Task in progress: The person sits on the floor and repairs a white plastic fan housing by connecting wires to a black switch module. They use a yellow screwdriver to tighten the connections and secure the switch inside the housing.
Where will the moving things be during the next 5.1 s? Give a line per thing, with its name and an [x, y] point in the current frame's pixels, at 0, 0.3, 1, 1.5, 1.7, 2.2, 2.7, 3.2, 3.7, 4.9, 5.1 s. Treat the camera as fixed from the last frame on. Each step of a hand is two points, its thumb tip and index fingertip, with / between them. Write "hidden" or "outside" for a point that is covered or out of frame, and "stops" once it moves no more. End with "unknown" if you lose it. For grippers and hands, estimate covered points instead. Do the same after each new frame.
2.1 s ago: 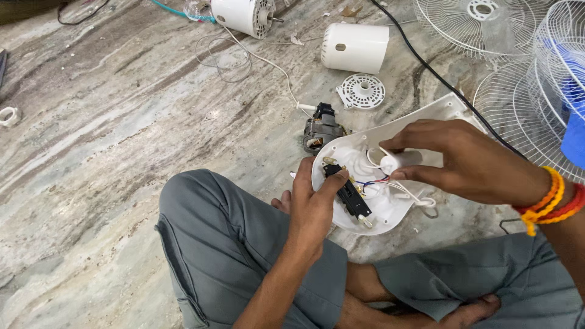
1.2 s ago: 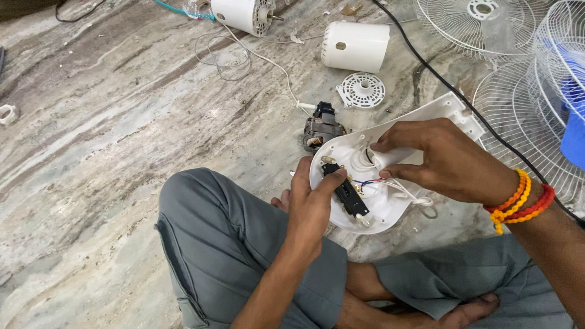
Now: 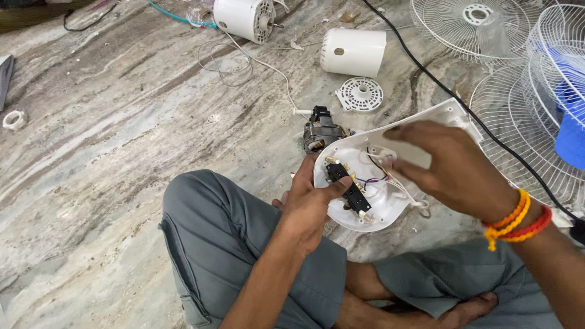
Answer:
white plastic fan housing: [393, 164] [403, 147] [410, 149] [412, 150] [416, 149] [418, 148] [423, 146] [424, 160] [418, 170] [409, 152] [410, 148]
black switch module: [348, 187] [350, 177] [362, 179] [364, 181] [361, 177] [362, 173] [371, 177] [389, 198] [394, 183] [382, 180] [381, 184]
left hand: [351, 180]/[339, 152] [352, 177]/[343, 151] [343, 180]/[349, 140] [342, 171]/[346, 135] [332, 157]/[346, 136] [336, 157]/[348, 146] [347, 161]/[357, 149] [361, 169]/[365, 152] [377, 218]/[358, 157] [376, 212]/[363, 163] [370, 205]/[361, 164]
right hand: [386, 167]/[387, 141] [353, 198]/[355, 171] [359, 194]/[360, 159] [359, 196]/[359, 161] [351, 191]/[360, 156] [354, 186]/[358, 155] [364, 181]/[372, 161] [379, 184]/[387, 169] [397, 159]/[397, 139] [397, 198]/[384, 173] [397, 198]/[377, 174]

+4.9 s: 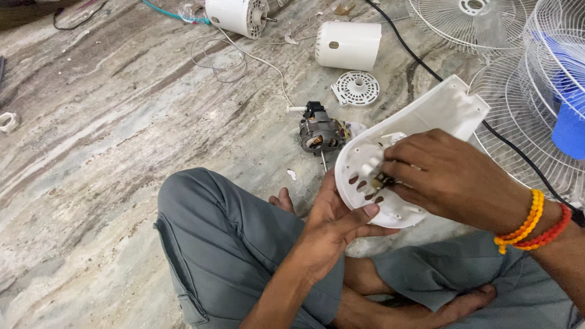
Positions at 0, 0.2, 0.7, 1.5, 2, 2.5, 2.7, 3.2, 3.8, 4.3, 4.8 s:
white plastic fan housing: [407, 146] [407, 142] [406, 161] [390, 152] [364, 135] [357, 120] [364, 131] [355, 123] [360, 114] [345, 116] [341, 114]
black switch module: [379, 175] [379, 179] [418, 157] [389, 187] [412, 143] [412, 134] [396, 122] [375, 93] [360, 83] [343, 90] [337, 94]
white cylindrical capacitor: hidden hidden [400, 142] [382, 143] hidden hidden hidden hidden [371, 114] [351, 129] [349, 132]
knotted white power cord: hidden hidden hidden hidden hidden [371, 191] [345, 197] [375, 178] [367, 161] [397, 144] [366, 156]
left hand: [374, 207]/[360, 159] [368, 200]/[359, 160] [361, 198]/[359, 170] [340, 188]/[334, 161] [319, 134]/[321, 124] [313, 61]/[322, 40] [337, 54]/[357, 34] [347, 41]/[360, 35] [320, 34]/[335, 26] [303, 35]/[322, 26] [295, 40]/[315, 30]
right hand: [395, 193]/[381, 168] [395, 193]/[374, 170] [416, 182]/[409, 147] [400, 197]/[398, 175] [406, 166]/[420, 129] [406, 159]/[417, 125] [389, 144]/[399, 109] [375, 115]/[380, 85] [350, 184]/[358, 186] [407, 181]/[418, 164] [374, 203]/[378, 184]

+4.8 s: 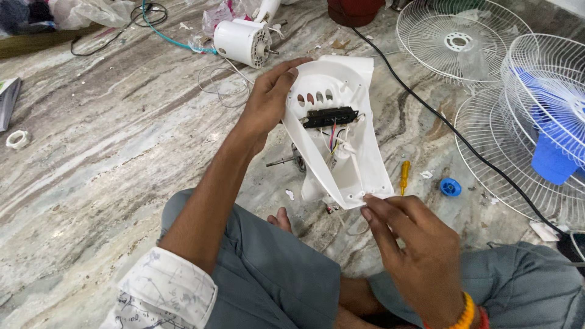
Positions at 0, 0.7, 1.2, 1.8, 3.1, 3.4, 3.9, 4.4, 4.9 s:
white plastic fan housing: [335, 135] [350, 169] [352, 172] [352, 172] [352, 183] [353, 185] [356, 188] [351, 193] [345, 190]
black switch module: [330, 117] [342, 138] [340, 127] [337, 120] [339, 124] [341, 128] [342, 132] [327, 132] [340, 134]
white cylindrical capacitor: [342, 152] [347, 166] [352, 178] [350, 179] [352, 192] [353, 194] [357, 196] hidden hidden
knotted white power cord: [358, 174] [374, 209] [366, 210] [363, 210] [369, 221] [367, 224] [371, 226] [360, 228] [351, 224]
left hand: [292, 69]/[310, 60] [317, 88]/[330, 85] [315, 89]/[336, 87] [310, 91]/[331, 88] [316, 95]/[346, 100] [321, 98]/[347, 103] [325, 105]/[345, 105] [325, 106]/[347, 108] [326, 126]/[347, 104]
right hand: [367, 218]/[370, 199] [353, 153]/[347, 128] [350, 140]/[339, 117] [359, 132]/[331, 105] [364, 140]/[334, 111] [373, 137]/[334, 114] [363, 142]/[341, 121] [327, 147]/[327, 126] [330, 140]/[329, 123]

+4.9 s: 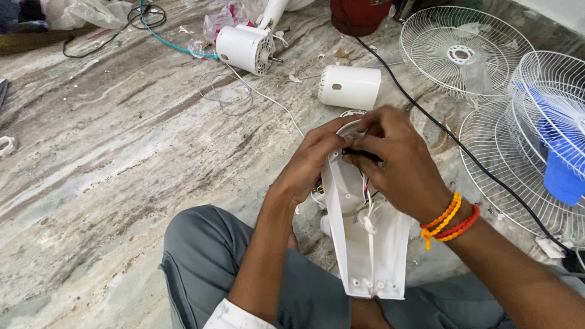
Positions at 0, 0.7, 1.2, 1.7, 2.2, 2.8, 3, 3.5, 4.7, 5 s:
white plastic fan housing: [364, 210] [367, 201] [364, 201] [367, 202] [375, 195] [382, 200] [377, 196] [375, 206] [388, 221] [391, 225]
black switch module: [362, 154] [364, 147] [364, 146] [364, 145] [365, 142] [366, 145] [363, 141] [369, 150] [368, 169] [373, 172]
white cylindrical capacitor: hidden [364, 212] [364, 211] [367, 210] [372, 205] [373, 209] [373, 210] [374, 214] [384, 225] [386, 227]
knotted white power cord: [371, 247] [373, 243] [372, 242] [379, 241] [396, 234] [403, 237] [402, 231] [393, 244] [411, 261] [415, 263]
left hand: [346, 144]/[367, 121] [351, 153]/[355, 116] [349, 152]/[355, 117] [350, 152]/[354, 118] [351, 145]/[347, 121] [354, 148]/[345, 125] [351, 141]/[342, 121] [349, 123]/[356, 119] [371, 149]/[371, 135] [375, 147]/[375, 137]
right hand: [352, 159]/[351, 142] [409, 144]/[412, 132] [394, 162]/[393, 141] [395, 161]/[390, 138] [393, 156]/[401, 143] [385, 159]/[398, 142] [386, 159]/[391, 133] [385, 170]/[389, 144] [390, 178]/[386, 152] [398, 178]/[394, 153]

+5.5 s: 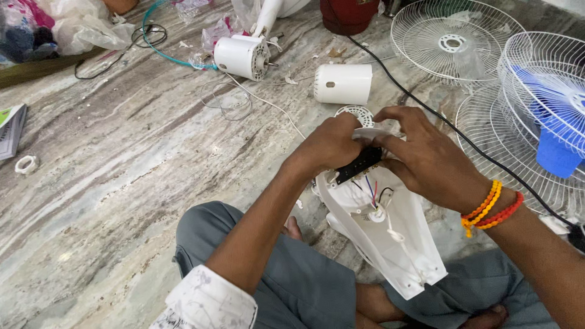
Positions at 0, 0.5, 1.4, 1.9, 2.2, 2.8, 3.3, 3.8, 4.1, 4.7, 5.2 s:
white plastic fan housing: [380, 212] [380, 215] [381, 217] [380, 217] [379, 217] [380, 219] [376, 220] [373, 220] [369, 218] [378, 210] [377, 204]
black switch module: [359, 164] [365, 173] [362, 167] [360, 166] [359, 166] [360, 167] [347, 168] [346, 165] [349, 159] [356, 160] [355, 156]
left hand: [368, 142]/[361, 131] [364, 147]/[362, 143] [383, 164]/[385, 143] [381, 162]/[384, 144] [380, 159]/[386, 140] [380, 151]/[386, 137] [372, 151]/[384, 137] [367, 148]/[382, 139] [364, 148]/[379, 141] [370, 148]/[378, 138] [368, 157]/[371, 136]
right hand: [381, 168]/[374, 141] [392, 172]/[392, 152] [392, 163]/[395, 150] [391, 166]/[385, 142] [389, 169]/[383, 144] [390, 166]/[385, 147] [361, 187]/[361, 175] [342, 187]/[348, 177] [343, 185]/[352, 174] [378, 158]/[381, 144] [378, 155]/[382, 143]

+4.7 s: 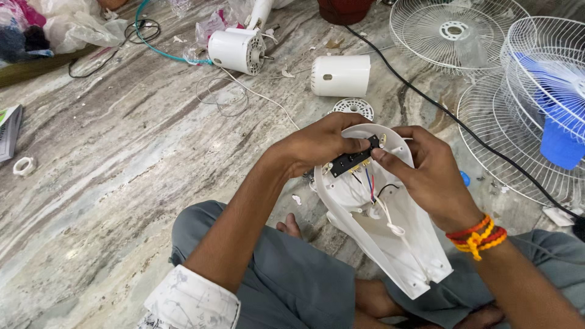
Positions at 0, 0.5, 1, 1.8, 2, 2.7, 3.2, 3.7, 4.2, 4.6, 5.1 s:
white plastic fan housing: [378, 208] [376, 202] [379, 196] [388, 179] [388, 179] [389, 180] [394, 188] [395, 202] stops
black switch module: [355, 157] [354, 153] [361, 137] [378, 123] [378, 124] [380, 123] [388, 130] [394, 141] stops
white cylindrical capacitor: [375, 210] [375, 207] [376, 200] [387, 183] [386, 183] [386, 184] [390, 193] [391, 205] stops
knotted white power cord: [407, 246] [407, 240] [401, 230] [409, 216] [406, 217] [407, 216] [410, 228] [413, 242] [413, 247] stops
small metal screw: hidden hidden hidden [473, 180] [473, 180] hidden hidden [427, 133] [420, 132] [417, 140] [417, 141]
left hand: [369, 145]/[378, 135] [367, 155]/[371, 132] [365, 150]/[360, 127] [380, 136]/[379, 114] [380, 137]/[378, 114] [383, 136]/[382, 114] [389, 144]/[387, 120] [395, 156]/[392, 128] [393, 160]/[390, 129] stops
right hand: [377, 155]/[381, 140] [377, 152]/[381, 139] [424, 129]/[412, 133] [482, 177]/[476, 173] [484, 179]/[480, 175] [475, 181]/[474, 178] [471, 135]/[470, 121] [434, 142]/[432, 131] [435, 141]/[425, 128] [429, 151]/[426, 135] [432, 150]/[421, 136]

